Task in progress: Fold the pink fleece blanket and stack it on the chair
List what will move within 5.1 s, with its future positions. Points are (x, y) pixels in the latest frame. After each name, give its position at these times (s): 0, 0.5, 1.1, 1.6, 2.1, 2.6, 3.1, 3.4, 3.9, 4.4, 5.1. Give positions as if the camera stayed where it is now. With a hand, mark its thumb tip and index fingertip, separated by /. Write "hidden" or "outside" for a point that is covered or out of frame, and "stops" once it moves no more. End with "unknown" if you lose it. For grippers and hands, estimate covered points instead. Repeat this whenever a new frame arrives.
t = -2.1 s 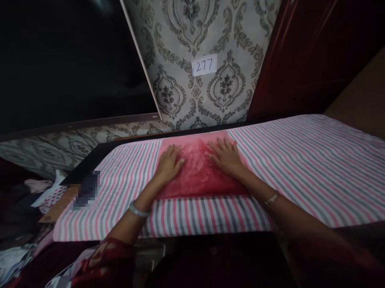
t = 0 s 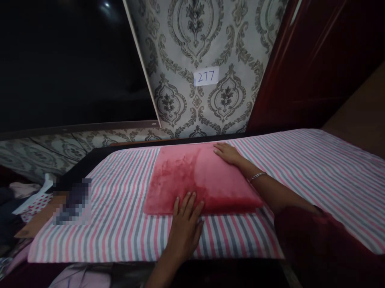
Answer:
pink fleece blanket: (197, 178) (197, 178) (200, 179) (213, 158) (205, 189) (197, 190) stops
left hand: (199, 221)/(206, 204) (165, 223)/(165, 216) (171, 188)/(169, 181) (155, 133)/(154, 128) (166, 168)/(161, 164) (167, 168)/(157, 154) (179, 172)/(174, 157) (181, 179)/(178, 166) (183, 179)/(179, 165) (171, 159)/(168, 150) unknown
right hand: (212, 150)/(212, 145) (223, 148)/(228, 143) (226, 154)/(224, 150) (265, 145)/(271, 133) (269, 182)/(267, 174) (244, 185)/(240, 172) (197, 172)/(192, 157) (193, 175)/(193, 162) (218, 168)/(219, 158) (199, 154)/(197, 144) (202, 151)/(203, 145)

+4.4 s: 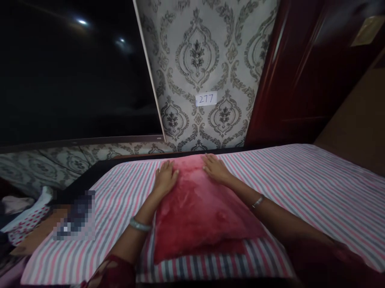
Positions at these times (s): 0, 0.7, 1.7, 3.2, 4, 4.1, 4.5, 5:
right hand: (203, 167)/(201, 157) (205, 164)/(206, 159) (197, 204)/(197, 184) (208, 207)/(204, 187) (207, 214)/(201, 197) (207, 214)/(200, 197) (208, 202)/(201, 187) (206, 203)/(200, 189)

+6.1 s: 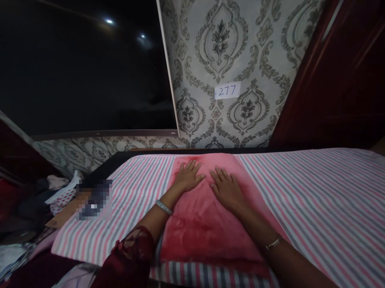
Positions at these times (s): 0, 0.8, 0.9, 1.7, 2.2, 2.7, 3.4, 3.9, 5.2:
left hand: (203, 175)/(199, 164) (182, 172)/(174, 164) (193, 186)/(185, 171) (191, 233)/(184, 204) (198, 212)/(196, 190) (198, 195)/(191, 178) (186, 172)/(181, 162) (198, 169)/(193, 161) (196, 174)/(192, 164)
right hand: (213, 184)/(211, 172) (214, 182)/(213, 171) (214, 183)/(214, 171) (216, 205)/(210, 189) (216, 197)/(211, 181) (213, 192)/(210, 179) (212, 177)/(209, 167) (208, 174)/(206, 165) (205, 165)/(203, 158)

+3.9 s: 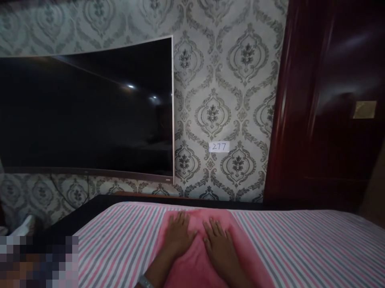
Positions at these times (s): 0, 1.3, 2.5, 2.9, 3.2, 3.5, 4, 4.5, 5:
left hand: (194, 229)/(188, 215) (192, 237)/(187, 220) (194, 232)/(189, 216) (193, 229)/(189, 215) outside/(207, 285) outside outside/(155, 277) outside/(140, 273) outside/(151, 267)
right hand: (206, 238)/(204, 224) (202, 223)/(200, 213) (242, 256)/(240, 238) (272, 271)/(264, 251) outside/(218, 277) outside/(257, 287) outside outside outside

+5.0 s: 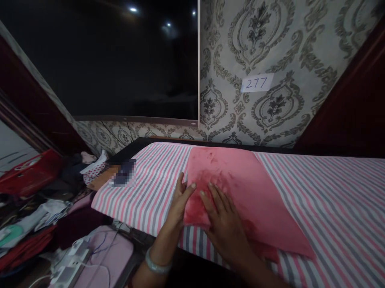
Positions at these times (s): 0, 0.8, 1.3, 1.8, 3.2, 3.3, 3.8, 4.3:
pink fleece blanket: (236, 197) (236, 197) (219, 190) (214, 186) (240, 186) (241, 185) (253, 187) (253, 187)
left hand: (195, 183)/(183, 173) (192, 206)/(180, 189) (191, 217)/(182, 193) (194, 214)/(183, 190) (270, 232)/(280, 220) (282, 234)/(292, 220) (247, 182)/(244, 166) (240, 188)/(236, 170)
right hand: (211, 219)/(201, 193) (210, 165)/(198, 158) (196, 168)/(187, 173) (202, 156)/(198, 160) unknown

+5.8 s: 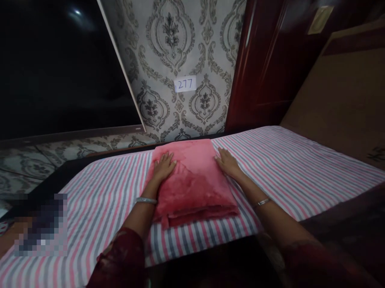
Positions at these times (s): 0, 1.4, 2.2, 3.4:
left hand: (175, 160)/(172, 153) (151, 184)/(143, 176) (179, 152)/(176, 145) (175, 160)/(174, 156)
right hand: (212, 157)/(215, 149) (217, 184)/(217, 167) (192, 148)/(189, 140) (203, 151)/(204, 144)

